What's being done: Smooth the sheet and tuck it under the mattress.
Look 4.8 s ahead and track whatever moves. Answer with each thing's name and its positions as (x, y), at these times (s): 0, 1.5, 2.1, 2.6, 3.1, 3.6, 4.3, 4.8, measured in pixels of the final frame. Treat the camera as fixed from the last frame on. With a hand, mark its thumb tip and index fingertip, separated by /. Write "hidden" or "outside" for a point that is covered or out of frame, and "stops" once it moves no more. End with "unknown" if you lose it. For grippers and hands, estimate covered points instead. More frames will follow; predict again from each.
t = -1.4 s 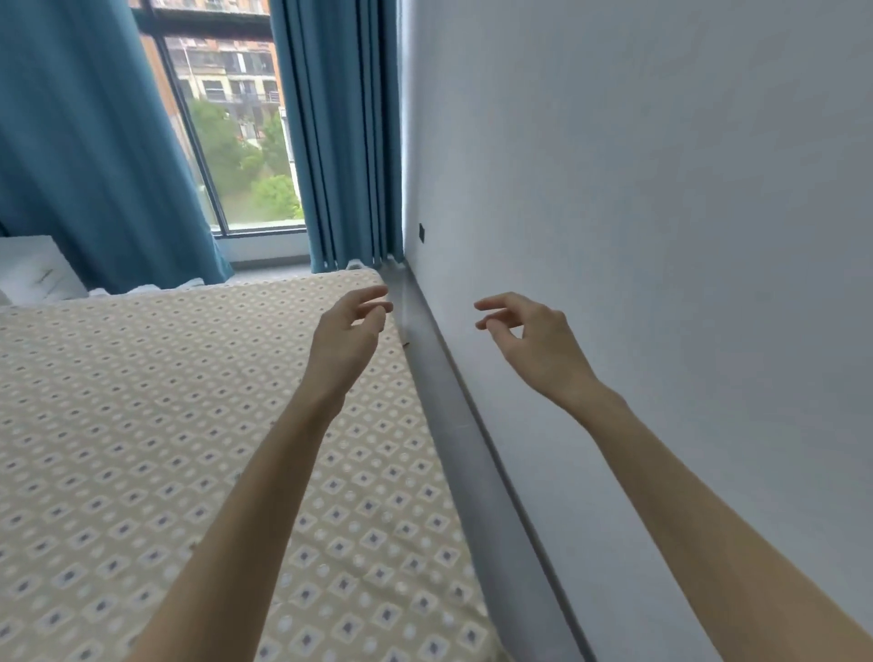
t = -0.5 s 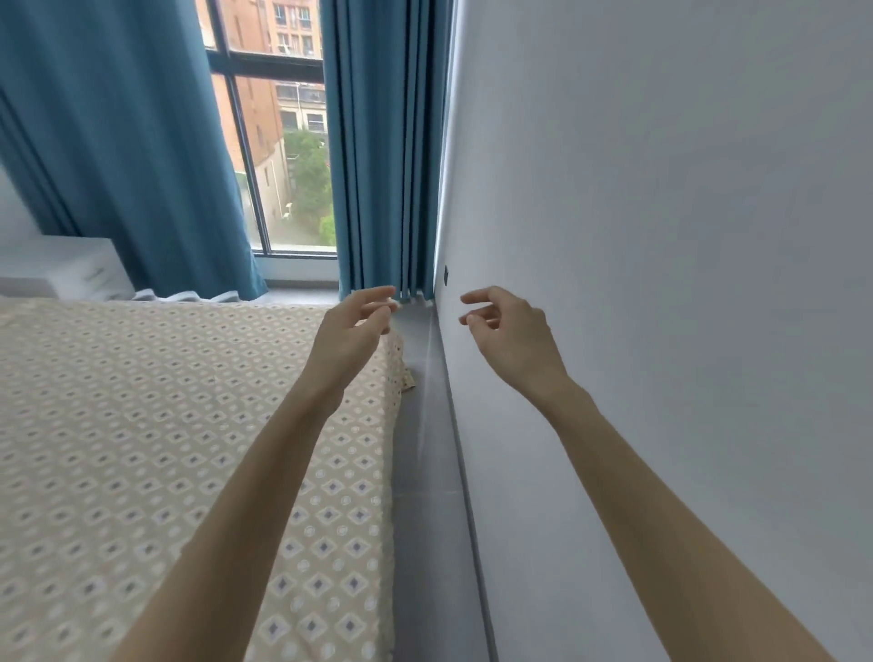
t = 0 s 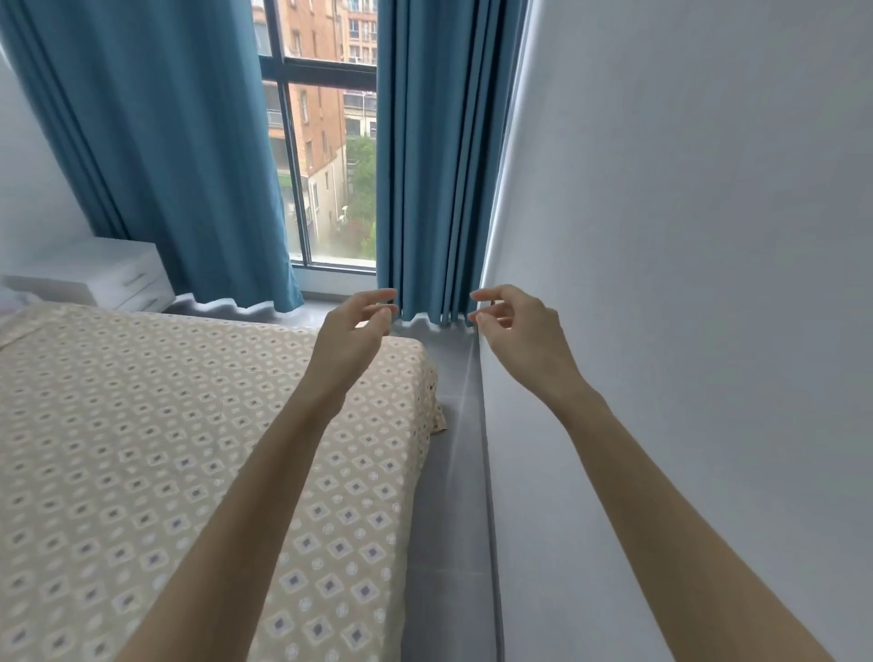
left hand: (386, 306)/(399, 285) (394, 149)/(396, 146) (355, 142)/(354, 139) (272, 152)/(268, 149) (180, 170)/(173, 171) (91, 198)/(85, 203) (23, 247)/(18, 253) (41, 285)/(36, 292)
right hand: (480, 310)/(469, 291) (428, 153)/(422, 150) (380, 137)/(375, 135) (300, 143)/(294, 143) (198, 160)/(192, 163) (91, 185)/(87, 191) (1, 235)/(6, 242) outside/(4, 288)

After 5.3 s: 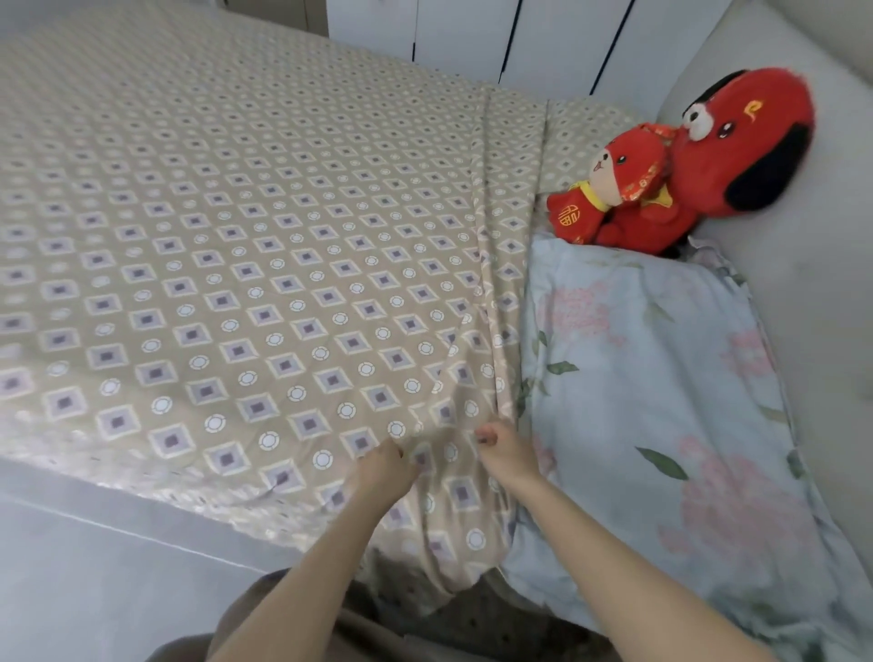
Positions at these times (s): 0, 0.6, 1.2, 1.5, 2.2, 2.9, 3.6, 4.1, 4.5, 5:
beige diamond-patterned bed sheet: (273, 259) (252, 268) (247, 276) (244, 282) (254, 270) (258, 267) (252, 274) (239, 274) stops
left hand: (420, 455)/(401, 471) (362, 489)/(343, 509) (312, 520)/(306, 549) (329, 490)/(323, 504) (374, 447)/(357, 441) (332, 457)/(320, 454) (349, 466)/(336, 494) (323, 476)/(305, 500) (330, 486)/(312, 509) (300, 496)/(298, 505)
right hand: (475, 445)/(468, 440) (494, 478)/(516, 462) (496, 512)/(496, 517) (486, 494)/(492, 512) (509, 435)/(496, 431) (491, 454)/(482, 452) (475, 456)/(483, 464) (473, 486)/(481, 504) (439, 514)/(464, 514) (449, 519)/(460, 518)

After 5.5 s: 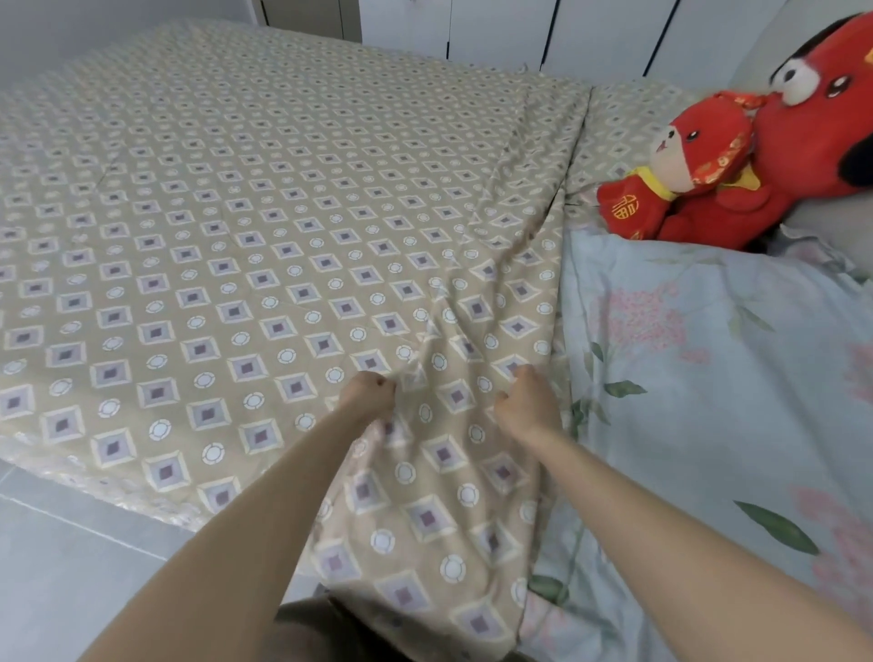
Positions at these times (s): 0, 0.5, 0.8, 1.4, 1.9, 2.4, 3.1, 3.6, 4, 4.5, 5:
beige diamond-patterned bed sheet: (293, 259) (319, 255) (334, 251) (361, 244) (336, 260) (258, 307) (218, 324) (285, 263) (375, 182) (440, 167) (452, 158)
left hand: (388, 381)/(391, 405) (385, 332)/(388, 344) (400, 326)/(393, 345) (401, 281)/(407, 298) (396, 352)/(383, 378) (347, 478)/(321, 520) (306, 500)/(313, 465) (347, 374)/(358, 372) (411, 251)/(416, 256) (476, 183)/(471, 192) (459, 163)/(457, 187)
right hand: (502, 392)/(515, 375) (529, 387)/(537, 374) (523, 372)/(538, 364) (511, 349)/(526, 320) (500, 367)/(513, 336) (446, 503)/(434, 449) (448, 522)/(431, 487) (484, 385)/(477, 370) (520, 285)/(522, 281) (539, 233)/(554, 219) (546, 216)/(563, 232)

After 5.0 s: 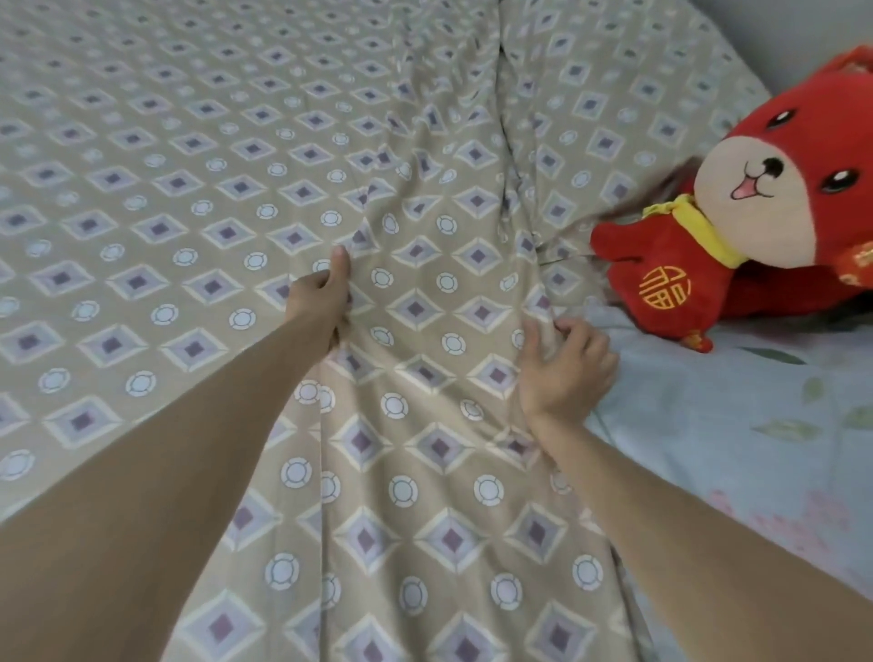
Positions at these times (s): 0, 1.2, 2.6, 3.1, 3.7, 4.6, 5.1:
beige diamond-patterned bed sheet: (327, 239) (259, 304) outside (257, 465) (348, 193) (323, 129) (292, 120)
left hand: (344, 244)/(353, 293) (352, 372)/(326, 406) outside (444, 529)/(423, 459) (386, 238)/(380, 201) (324, 196)/(318, 162) (322, 195)/(323, 175)
right hand: (531, 320)/(557, 329) (546, 371)/(569, 386) outside (522, 538)/(520, 475) (478, 243)/(485, 210) (388, 115)/(403, 100) (345, 59)/(346, 72)

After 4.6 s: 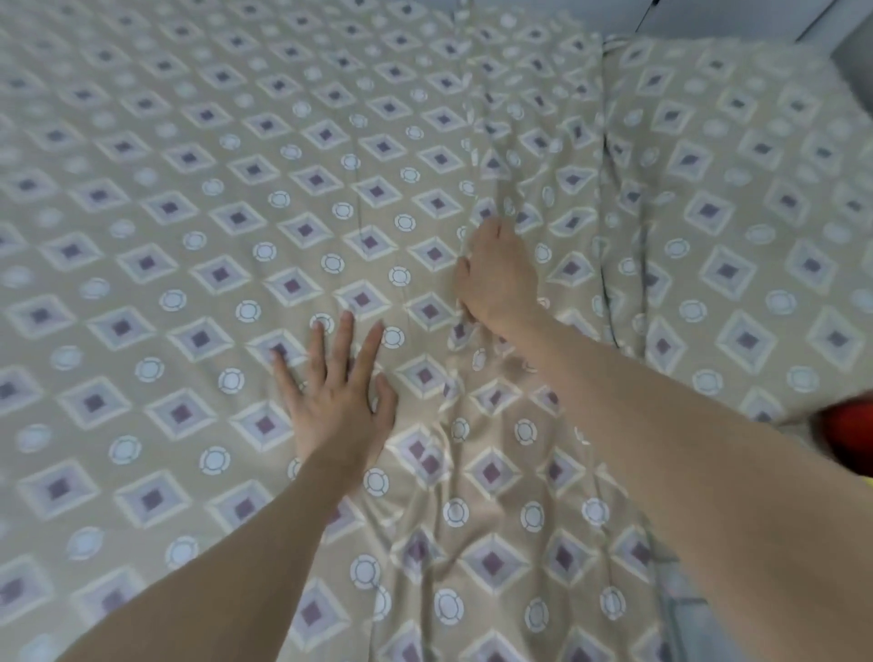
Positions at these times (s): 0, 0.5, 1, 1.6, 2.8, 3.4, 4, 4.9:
beige diamond-patterned bed sheet: (382, 273) (344, 260) (364, 271) (371, 267) (422, 318) (363, 494) outside outside
left hand: (378, 373)/(374, 320) (376, 369)/(376, 326) (337, 392)/(364, 325) (377, 379)/(373, 333) (376, 378)/(373, 326) (400, 531)/(390, 477) outside outside
right hand: (465, 252)/(484, 227) (417, 177)/(418, 198) (544, 225)/(583, 230) (605, 226)/(601, 218) (481, 407)/(477, 363) (516, 615)/(516, 543) outside outside

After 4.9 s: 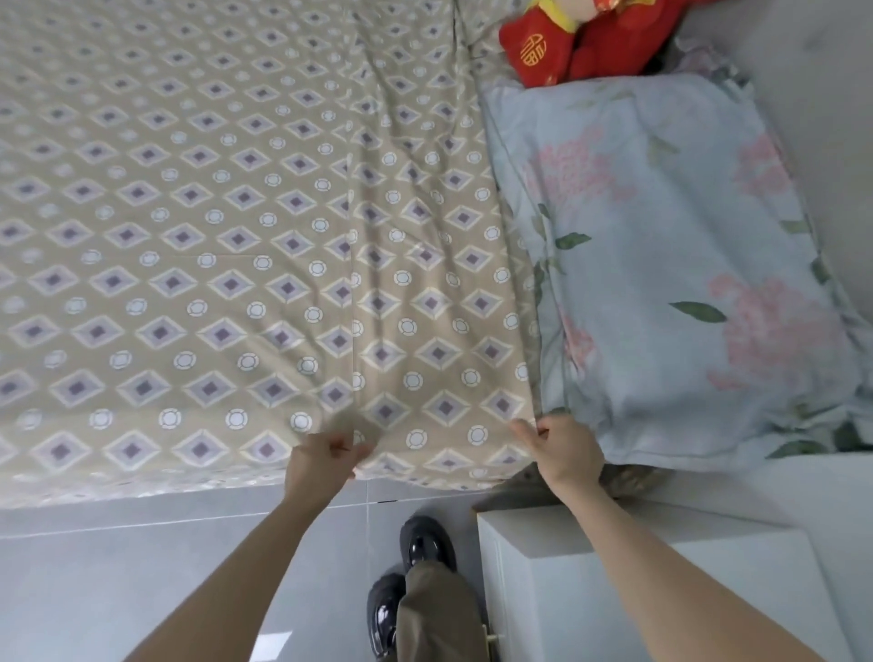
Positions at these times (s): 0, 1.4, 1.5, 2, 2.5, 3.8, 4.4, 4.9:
beige diamond-patterned bed sheet: (266, 252) (115, 167) stops

